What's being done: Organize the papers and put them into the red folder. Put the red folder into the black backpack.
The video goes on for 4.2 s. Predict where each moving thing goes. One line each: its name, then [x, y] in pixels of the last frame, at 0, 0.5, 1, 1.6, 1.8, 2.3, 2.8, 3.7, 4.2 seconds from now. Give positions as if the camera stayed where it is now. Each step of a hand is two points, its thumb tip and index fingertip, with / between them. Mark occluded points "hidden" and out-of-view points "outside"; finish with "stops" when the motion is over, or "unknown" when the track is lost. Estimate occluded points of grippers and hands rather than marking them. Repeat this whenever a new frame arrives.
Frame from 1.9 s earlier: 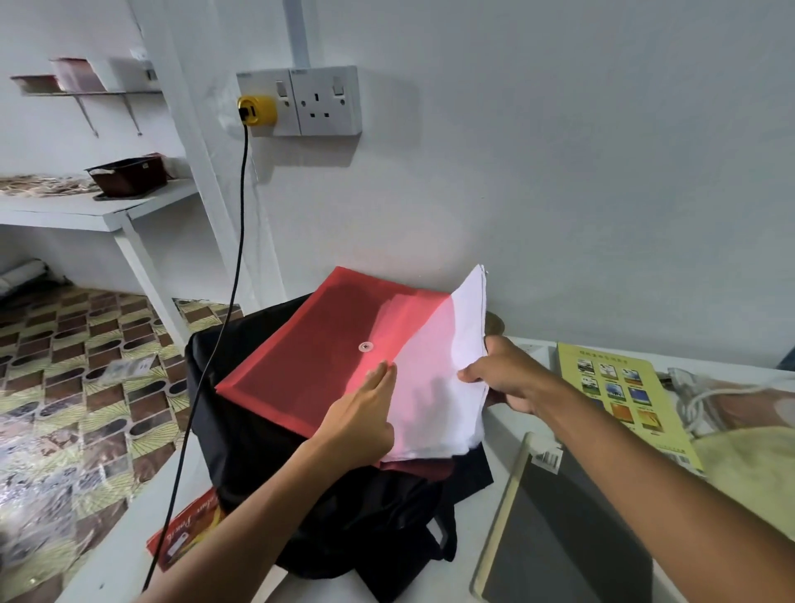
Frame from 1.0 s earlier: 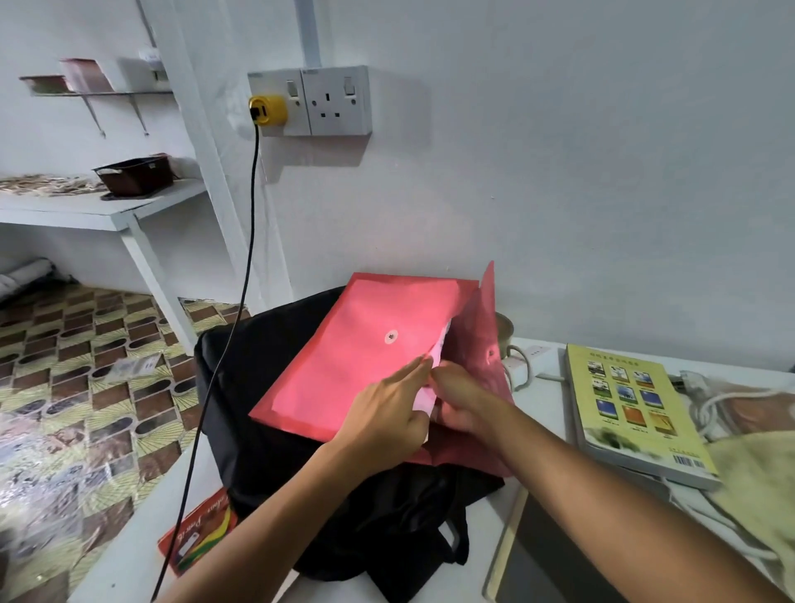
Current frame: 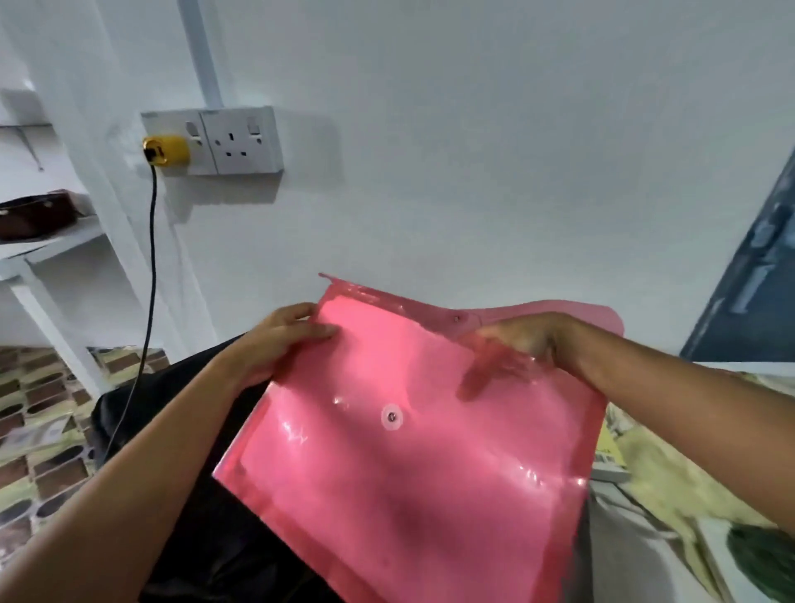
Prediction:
red plastic folder: [416, 441] [497, 379] [496, 369] [503, 344] [511, 354] [474, 358] [457, 400] [448, 514] [451, 514]
left hand: [341, 340]/[342, 326] [393, 316]/[392, 296] [359, 280]/[381, 302] [530, 287]/[521, 269] [515, 299]/[506, 277] [453, 314]/[460, 272] [441, 349]/[448, 286] [394, 491]/[392, 451] [390, 492]/[387, 453]
right hand: [467, 398]/[455, 401] [528, 285]/[511, 295] [531, 283]/[515, 280] [565, 216]/[561, 244] [539, 215]/[539, 221] [508, 227]/[500, 201] [470, 275]/[468, 278] [424, 460]/[418, 453] [421, 466]/[418, 459]

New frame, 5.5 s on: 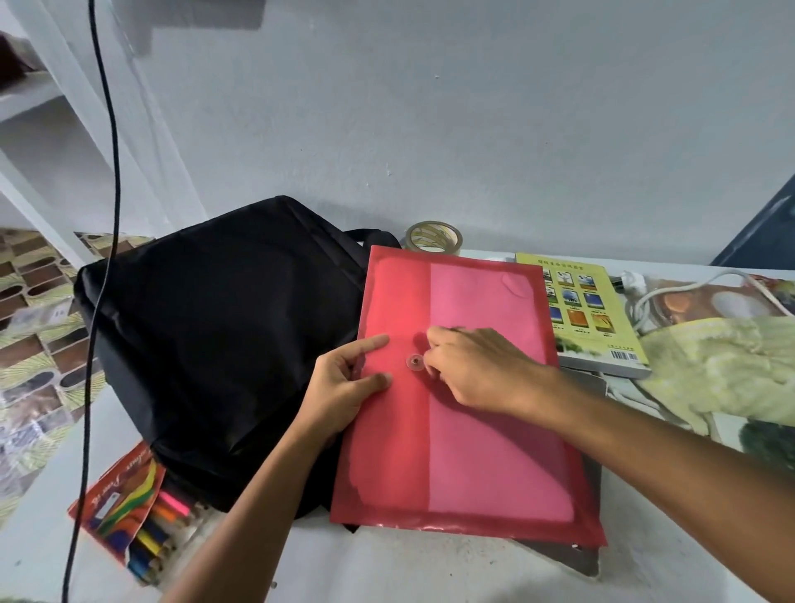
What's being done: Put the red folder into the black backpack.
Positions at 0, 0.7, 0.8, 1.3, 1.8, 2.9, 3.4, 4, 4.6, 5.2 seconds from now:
left hand: [395, 378]/[389, 339] [387, 373]/[385, 335] [386, 373]/[385, 335] [366, 367]/[382, 359] [367, 374]/[387, 340] [366, 371]/[380, 332] [373, 371]/[381, 329] [367, 374]/[378, 332] [365, 372]/[376, 330] [369, 376]/[381, 336]
right hand: [440, 358]/[433, 370] [477, 377]/[476, 364] [472, 388]/[464, 377] [382, 368]/[376, 385] [397, 335]/[393, 340] [437, 383]/[426, 396] [469, 325]/[445, 329] [464, 363]/[442, 376] [433, 372]/[425, 382] [400, 347]/[400, 352]

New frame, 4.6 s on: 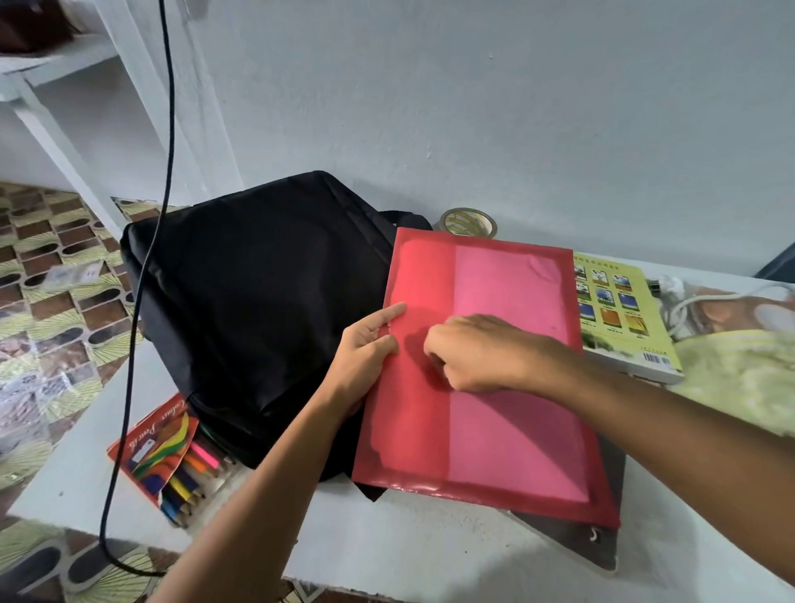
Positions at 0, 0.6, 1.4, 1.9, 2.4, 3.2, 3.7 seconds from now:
left hand: [393, 350]/[407, 310] [397, 355]/[411, 317] [400, 352]/[410, 314] [402, 353]/[410, 314] [396, 357]/[414, 320] [398, 357]/[414, 315] [404, 316]/[447, 272]
right hand: [463, 356]/[456, 364] [430, 329]/[429, 334] [452, 345]/[452, 353] [440, 330]/[442, 333] [481, 363]/[465, 375] [475, 281]/[472, 288] [534, 277]/[535, 226]

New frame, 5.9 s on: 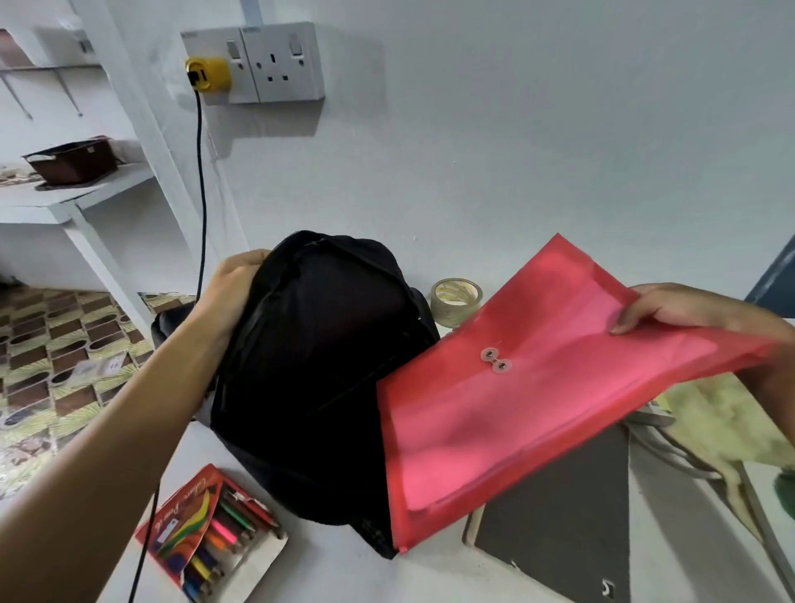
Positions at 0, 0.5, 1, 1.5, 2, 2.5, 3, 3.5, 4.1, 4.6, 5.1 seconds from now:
red plastic folder: [522, 385] [487, 375] [459, 374] [445, 395] [381, 422] [351, 409] [347, 413] [347, 425] [344, 441] [344, 441] hidden
black backpack: [311, 379] [312, 378] [311, 399] [327, 392] [331, 383] [337, 382] [330, 381] [330, 391] [324, 395] [320, 390] [315, 396]
left hand: [278, 274]/[294, 268] [307, 273]/[318, 270] [313, 298]/[329, 297] [328, 308]/[343, 304] [321, 289]/[338, 285] [332, 280]/[348, 282] [325, 299]/[340, 301] [306, 321]/[322, 317] [304, 317]/[318, 313] [329, 361]/[337, 357] [363, 423]/[372, 426]
right hand: [628, 343]/[605, 334] [580, 324]/[581, 336] [565, 374]/[552, 352] [516, 399]/[509, 384] [401, 417]/[389, 402] [352, 423]/[344, 406] [359, 424]/[360, 398] [370, 433]/[385, 431] [335, 528]/[334, 529] [370, 480]/[355, 489] [388, 368]/[377, 368]

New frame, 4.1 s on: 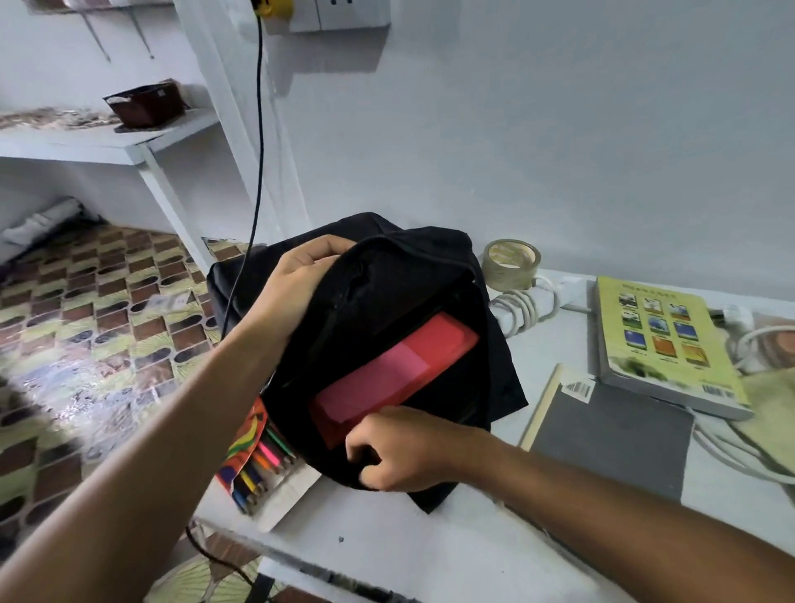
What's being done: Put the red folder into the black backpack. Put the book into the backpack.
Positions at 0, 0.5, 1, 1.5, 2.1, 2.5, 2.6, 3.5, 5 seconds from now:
black backpack: [366, 342] [363, 337] [357, 342] [347, 343] [342, 335] [355, 346] [366, 346] [383, 336] [372, 294]
yellow book: [665, 344] [665, 344] [665, 344] [665, 344] [665, 344] [665, 344] [665, 344] [682, 323] [522, 339]
left hand: [353, 261]/[367, 257] [374, 309]/[383, 306] [403, 374]/[411, 378] [457, 348]/[452, 331] [459, 354]/[451, 341] [463, 335]/[457, 328] [495, 328]/[492, 321] [612, 332]/[604, 307] [363, 166]/[367, 172]
right hand: [369, 467]/[368, 468] [406, 428]/[391, 434] [433, 322]/[422, 321] [450, 387]/[445, 372] [457, 383]/[456, 383] [528, 358]/[516, 358] [585, 334]/[572, 327] [708, 345]/[703, 334] [557, 336]/[492, 302]

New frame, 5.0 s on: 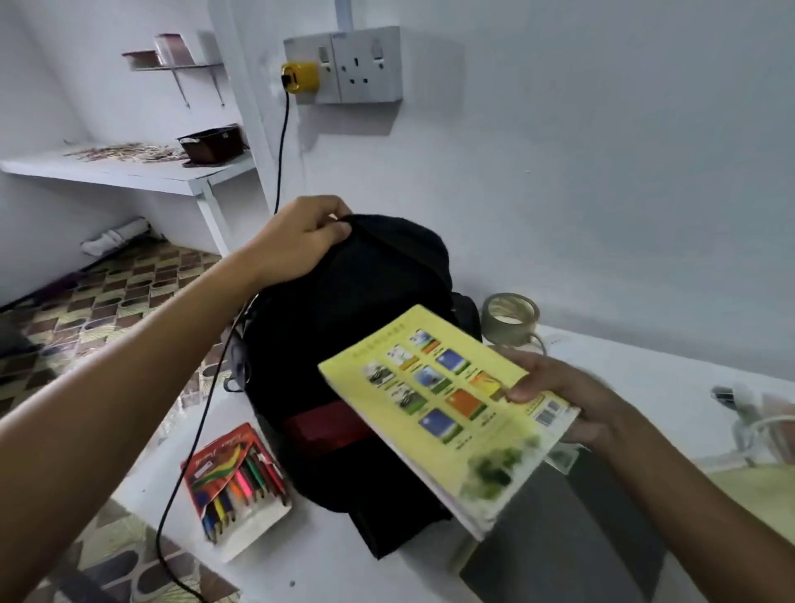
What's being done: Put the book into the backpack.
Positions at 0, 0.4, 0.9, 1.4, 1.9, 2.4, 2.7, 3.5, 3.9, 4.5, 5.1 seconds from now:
black backpack: [348, 342] [362, 362] [355, 370] [358, 377] [364, 383] [365, 385] [362, 389] [348, 369] [359, 381] [362, 360] [363, 373]
yellow book: [447, 410] [359, 347] [346, 361] [348, 355] [384, 346] stops
dark gray notebook: [565, 541] [565, 541] [565, 541] [565, 541] [565, 541] [560, 556] [562, 555] [457, 418] [401, 357] [373, 339] [388, 342]
left hand: [350, 226]/[353, 233] [361, 208]/[371, 218] [353, 213]/[364, 223] [372, 238]/[383, 250] [378, 268]/[385, 276] [422, 330]/[423, 340] [411, 326]/[411, 336] [379, 256]/[384, 267] [377, 230]/[385, 240] [381, 224]/[389, 237] [379, 232]/[385, 243]
right hand: [508, 406]/[457, 362] [390, 333]/[378, 326] [367, 365]/[376, 344] [345, 363]/[373, 342] [429, 381]/[417, 381] [545, 492]/[566, 425] [544, 485]/[568, 451] [502, 363]/[498, 351] [432, 349]/[446, 337] [400, 332]/[396, 331] [353, 374]/[365, 347]

